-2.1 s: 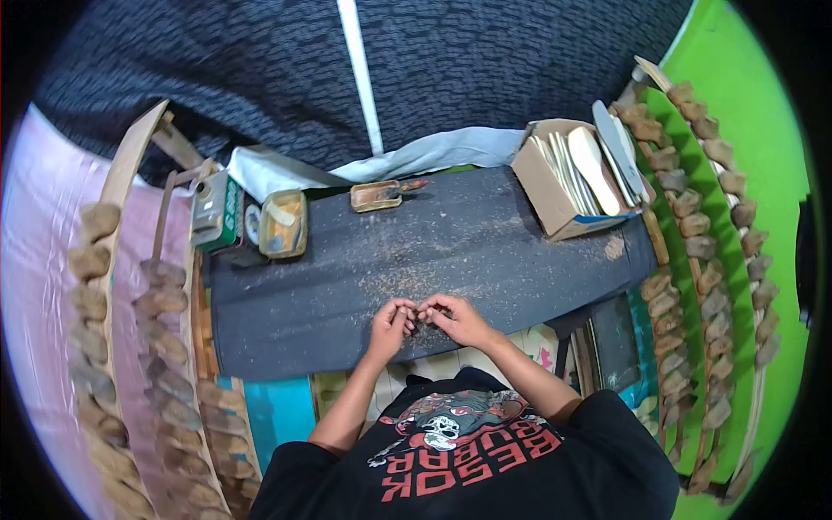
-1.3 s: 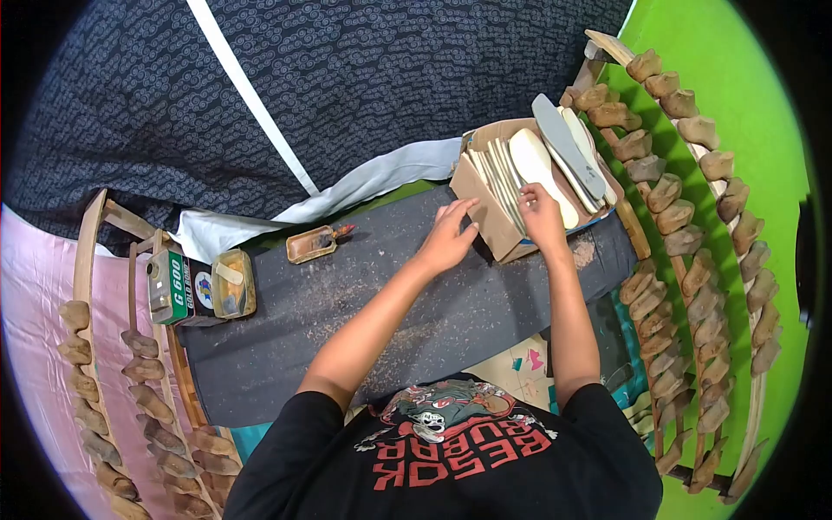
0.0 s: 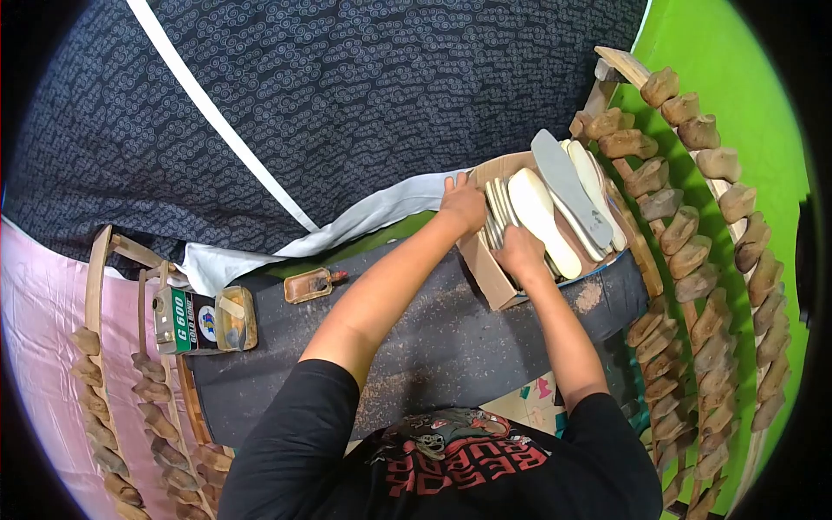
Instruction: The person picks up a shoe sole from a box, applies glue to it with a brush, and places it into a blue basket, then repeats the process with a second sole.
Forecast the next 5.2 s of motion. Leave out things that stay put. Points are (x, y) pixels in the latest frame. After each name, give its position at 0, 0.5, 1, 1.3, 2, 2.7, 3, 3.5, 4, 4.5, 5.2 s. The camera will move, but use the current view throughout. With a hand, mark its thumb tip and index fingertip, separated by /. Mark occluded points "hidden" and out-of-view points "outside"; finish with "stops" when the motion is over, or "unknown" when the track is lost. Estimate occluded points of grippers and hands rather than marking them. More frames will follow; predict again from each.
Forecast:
stack of grey and cream insoles: (489, 226) (489, 230) (492, 232) (490, 230) (497, 216) (437, 217) (419, 265) (437, 282) (436, 281) (461, 290) (461, 290)
brown shoe sole with white back: hidden hidden hidden hidden hidden (463, 208) (442, 266) (453, 278) (459, 287) (434, 324) (351, 371)
left hand: (480, 207)/(477, 194) (487, 213)/(486, 202) (488, 211)/(484, 205) (499, 197)/(480, 197) (497, 183)/(486, 162) (452, 200)/(463, 187) (422, 250)/(446, 246) (438, 283)/(442, 282) (444, 296)/(420, 277) (412, 309)/(419, 295) (325, 350)/(356, 341)
right hand: (498, 254)/(509, 242) (492, 254)/(508, 241) (491, 252)/(509, 238) (492, 250)/(508, 237) (491, 236)/(511, 219) (483, 239)/(474, 210) (439, 310)/(442, 262) (455, 328)/(460, 282) (465, 332)/(468, 294) (451, 336)/(431, 316) (366, 317)/(373, 306)

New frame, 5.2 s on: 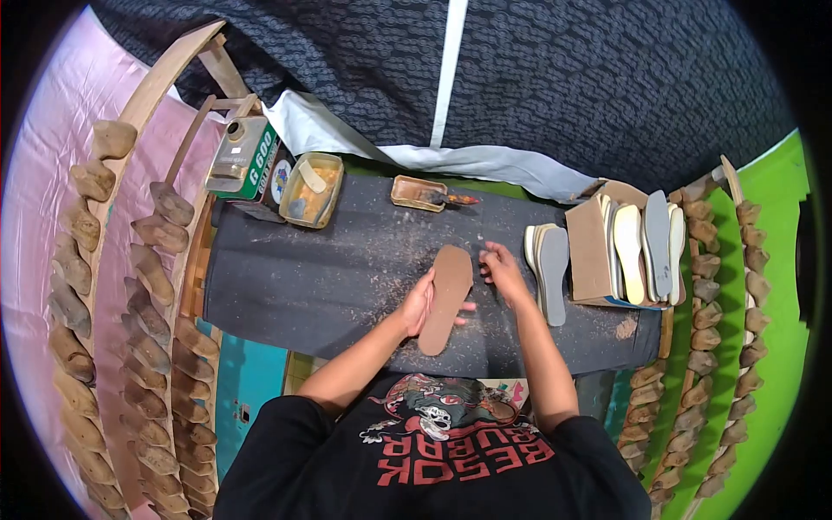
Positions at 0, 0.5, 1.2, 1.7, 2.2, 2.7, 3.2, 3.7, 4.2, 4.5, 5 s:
brown shoe sole with white back: (446, 298) (392, 289) (422, 295) (417, 290) (431, 287) (433, 289) (432, 281) (431, 277) (435, 284) stops
glue brush with red-orange handle: (451, 199) (445, 194) (454, 194) (476, 208) (472, 231) (477, 237) (486, 239) (466, 264) (466, 260) (463, 245) (454, 262)
left hand: (433, 266)/(462, 270) (377, 259)/(412, 263) (406, 271)/(438, 273) (394, 264)/(434, 264) (414, 261)/(450, 271) (416, 264)/(453, 278) (414, 256)/(451, 267) (411, 249)/(449, 257) (420, 259)/(455, 267) stops
right hand: (483, 252)/(485, 245) (452, 184)/(451, 186) (459, 189)/(459, 191) (508, 202)/(494, 212) (491, 221)/(484, 226) (495, 227)/(492, 230) (505, 228)/(502, 231) (489, 251)/(487, 252) (476, 255)/(479, 249) (471, 244)/(476, 237) (461, 260)/(462, 251)

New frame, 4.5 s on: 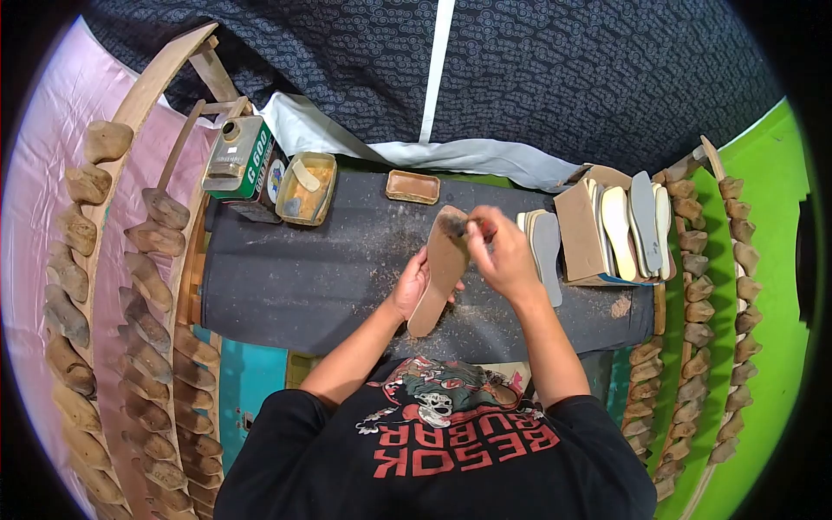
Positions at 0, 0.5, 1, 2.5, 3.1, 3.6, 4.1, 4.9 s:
brown shoe sole with white back: (441, 270) (437, 268) (434, 264) (407, 254) (426, 258) (431, 256) (436, 257) (425, 258)
glue brush with red-orange handle: (465, 226) (458, 242) (469, 241) (458, 211) (478, 203) (487, 214) (486, 216) (449, 247)
left hand: (424, 248)/(458, 253) (418, 246)/(452, 250) (413, 239)/(450, 244) (383, 231)/(420, 228) (404, 230)/(443, 236) (406, 229)/(446, 233) (411, 229)/(451, 235) (400, 231)/(440, 232)
right hand: (474, 224)/(477, 218) (465, 239)/(466, 231) (478, 239)/(482, 231) (473, 205)/(471, 194) (484, 205)/(490, 193) (493, 220)/(498, 207) (489, 226)/(494, 213) (451, 249)/(454, 237)

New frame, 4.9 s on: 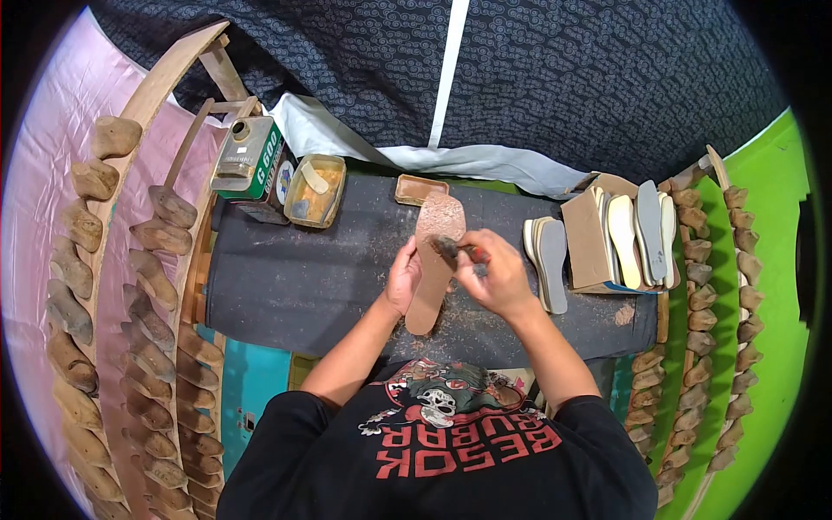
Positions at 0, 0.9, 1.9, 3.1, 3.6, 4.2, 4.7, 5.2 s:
brown shoe sole with white back: (434, 264) (399, 274) (451, 229) (463, 236) (459, 232) (463, 236) (440, 254) (411, 257)
glue brush with red-orange handle: (460, 253) (449, 190) (517, 240) (488, 250) (494, 271) (500, 266) (488, 216) (451, 191)
left hand: (411, 236)/(450, 238) (372, 259)/(407, 252) (421, 203)/(454, 197) (440, 206)/(475, 205) (433, 204)/(472, 206) (442, 210)/(480, 214) (419, 229)/(454, 233) (389, 241)/(418, 236)
right hand: (463, 256)/(466, 244) (450, 189)/(459, 185) (529, 239)/(531, 233) (496, 247)/(497, 239) (498, 267)/(504, 259) (504, 265)/(508, 257) (502, 212)/(503, 207) (452, 187)/(459, 188)

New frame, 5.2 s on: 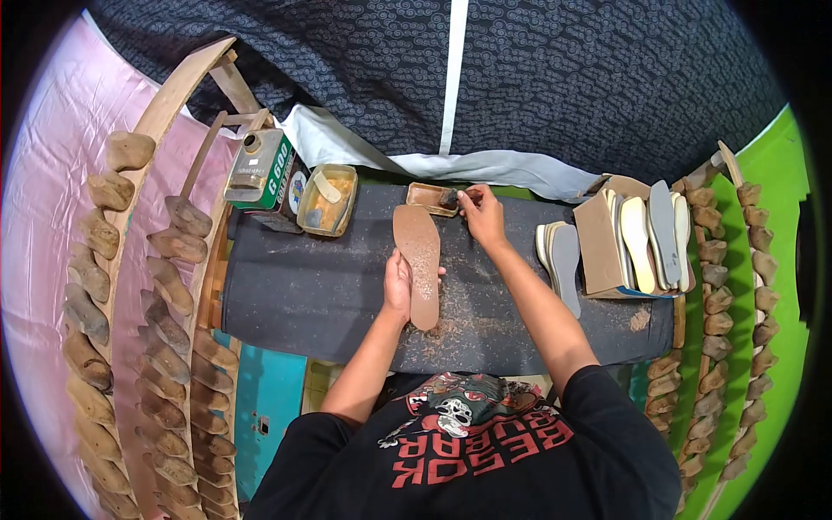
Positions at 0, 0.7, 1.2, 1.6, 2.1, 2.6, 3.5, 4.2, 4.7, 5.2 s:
brown shoe sole with white back: (420, 264) (427, 219) (453, 212) (457, 218) (457, 221) (458, 219) (467, 212) (468, 212) (474, 212) (468, 209)
glue brush with red-orange handle: (460, 198) (473, 237) (498, 241) (493, 250) (493, 253) (513, 260) (515, 256) (529, 238) (535, 234) (528, 239)
left hand: (397, 249)/(427, 243) (399, 201)/(432, 191) (425, 188)/(462, 187) (428, 195)/(466, 194) (424, 198)/(464, 196) (428, 195)/(469, 197) (439, 189)/(479, 192) (438, 186)/(478, 185) stops
right hand: (461, 194)/(468, 195) (492, 232)/(492, 225) (513, 234)/(514, 231) (509, 245)/(511, 240) (504, 253)/(510, 247) (525, 257)/(531, 251) (523, 254)/(531, 247) (542, 234)/(547, 231) (547, 234)/(554, 230) (540, 240)/(545, 238)

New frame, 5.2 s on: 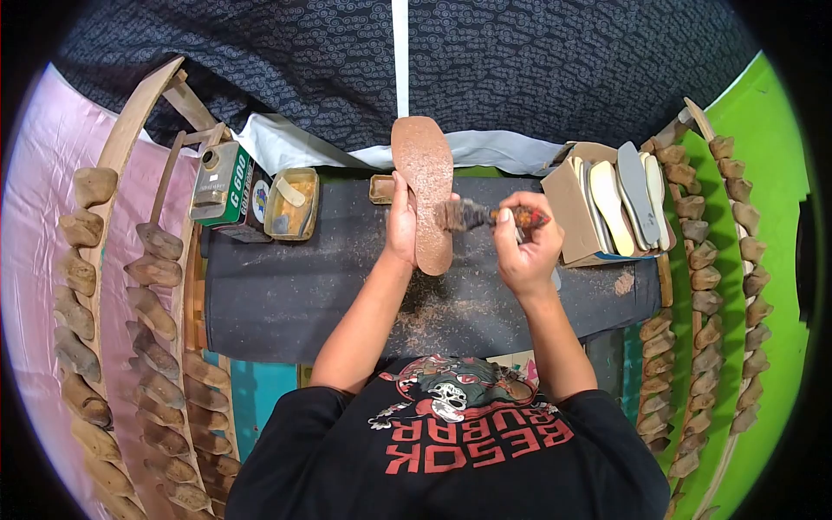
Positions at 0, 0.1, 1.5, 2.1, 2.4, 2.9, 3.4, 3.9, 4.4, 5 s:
brown shoe sole with white back: (426, 194) (425, 193) (446, 203) (457, 204) (455, 219) (435, 198) (439, 198) (447, 214) (458, 226) (467, 237)
glue brush with red-orange handle: (487, 216) (486, 216) (477, 211) (494, 221) (528, 193) (497, 242) (490, 247) (513, 228) (508, 222) (510, 218)
left hand: (388, 173)/(430, 164) (385, 174)/(428, 166) (413, 181)/(449, 173) (425, 182)/(468, 181) (427, 198)/(468, 199) (404, 179)/(447, 177) (405, 179)/(446, 176) (416, 192)/(453, 184) (427, 204)/(471, 205) (438, 213)/(479, 219)
right hand: (501, 215)/(505, 212) (502, 211)/(506, 208) (488, 210)/(494, 201) (506, 219)/(509, 212) (542, 193)/(544, 186) (514, 233)/(517, 228) (494, 241)/(497, 234) (527, 218)/(531, 212) stops

